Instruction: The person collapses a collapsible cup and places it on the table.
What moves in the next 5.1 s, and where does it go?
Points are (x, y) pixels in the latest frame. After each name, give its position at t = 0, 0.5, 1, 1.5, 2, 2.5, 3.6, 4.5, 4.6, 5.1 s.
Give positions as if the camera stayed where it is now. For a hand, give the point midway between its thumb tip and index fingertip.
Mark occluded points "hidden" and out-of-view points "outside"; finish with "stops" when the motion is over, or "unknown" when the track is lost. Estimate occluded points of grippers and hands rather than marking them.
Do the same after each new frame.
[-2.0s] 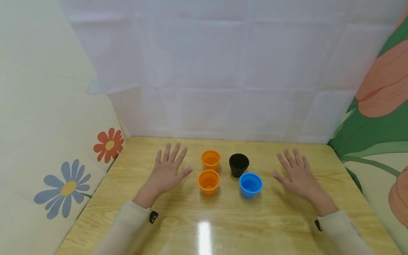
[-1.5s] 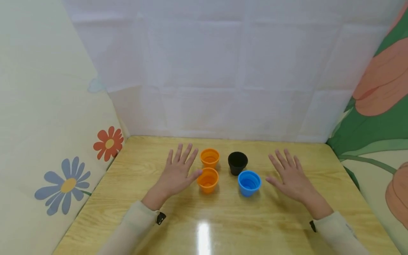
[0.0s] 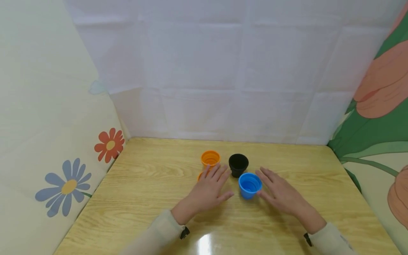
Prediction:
blue collapsible cup: (250, 186) (250, 186) (250, 186) (250, 186) (249, 189) (247, 191) (246, 196) (247, 194) (245, 197) (243, 193)
left hand: (218, 180) (228, 183) (231, 186) (233, 187) (233, 185) (231, 182) (227, 184) (226, 184) (226, 184) (223, 182)
right hand: (243, 180) (241, 182) (240, 185) (240, 187) (240, 185) (238, 181) (237, 186) (236, 185) (235, 185) (237, 183)

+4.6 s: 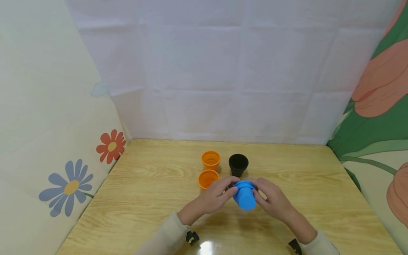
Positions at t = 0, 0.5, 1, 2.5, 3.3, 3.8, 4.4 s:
blue collapsible cup: (245, 196) (243, 192) (243, 198) (240, 187) (244, 194) stops
left hand: (226, 184) (223, 181) (226, 186) (223, 175) (228, 181) stops

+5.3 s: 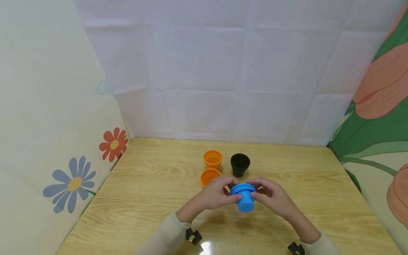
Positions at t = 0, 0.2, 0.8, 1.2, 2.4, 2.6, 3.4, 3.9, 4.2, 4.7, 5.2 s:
blue collapsible cup: (244, 196) (244, 196) (243, 197) (244, 197) (247, 193) (246, 192) (245, 189) (246, 194) (245, 191) (244, 192) (244, 186)
left hand: (227, 192) (228, 192) (226, 193) (226, 193) (230, 188) (229, 189) (228, 185) (232, 188) (230, 186) (229, 186) (226, 182)

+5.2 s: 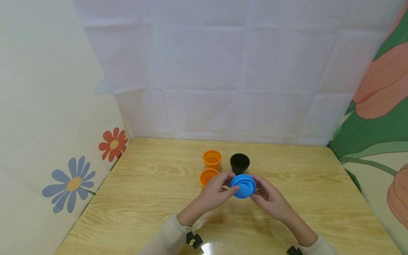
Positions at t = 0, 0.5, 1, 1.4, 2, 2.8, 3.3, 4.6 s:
blue collapsible cup: (243, 186) (244, 187) (246, 191) (246, 197) (246, 197) (247, 197) (247, 197) (251, 197)
left hand: (225, 182) (224, 183) (227, 184) (230, 187) (230, 189) (229, 187) (230, 188) (233, 192)
right hand: (236, 183) (238, 180) (239, 181) (238, 184) (235, 187) (237, 184) (237, 185) (246, 182)

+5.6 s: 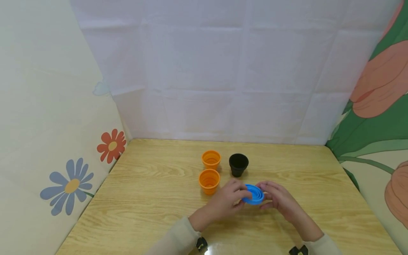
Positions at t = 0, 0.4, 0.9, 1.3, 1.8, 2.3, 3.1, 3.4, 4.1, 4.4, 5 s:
blue collapsible cup: (252, 195) (253, 195) (254, 194) (254, 194) (256, 194) (258, 191) (263, 187) (266, 185) (271, 179) (271, 177) (270, 173)
left hand: (235, 198) (238, 201) (240, 203) (239, 203) (240, 202) (239, 193) (241, 180) (245, 179) (249, 174) (250, 172) (250, 169)
right hand: (243, 185) (243, 184) (244, 185) (244, 185) (245, 184) (249, 181) (254, 178) (258, 176) (262, 171) (263, 170) (263, 168)

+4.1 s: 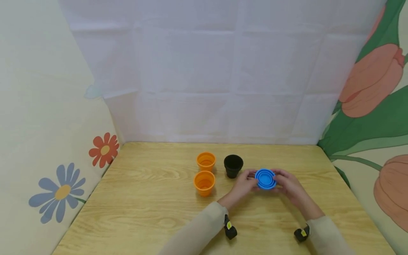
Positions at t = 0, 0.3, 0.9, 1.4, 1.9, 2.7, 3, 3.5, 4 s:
blue collapsible cup: (266, 179) (266, 177) (265, 174) (265, 171) stops
left hand: (244, 175) (245, 173) (245, 170) (243, 169) (243, 170) (249, 176) (252, 179) (236, 185) (207, 184)
right hand: (257, 171) (257, 170) (258, 168) (258, 166) (257, 165) (259, 164) (258, 163) (248, 163) (234, 169)

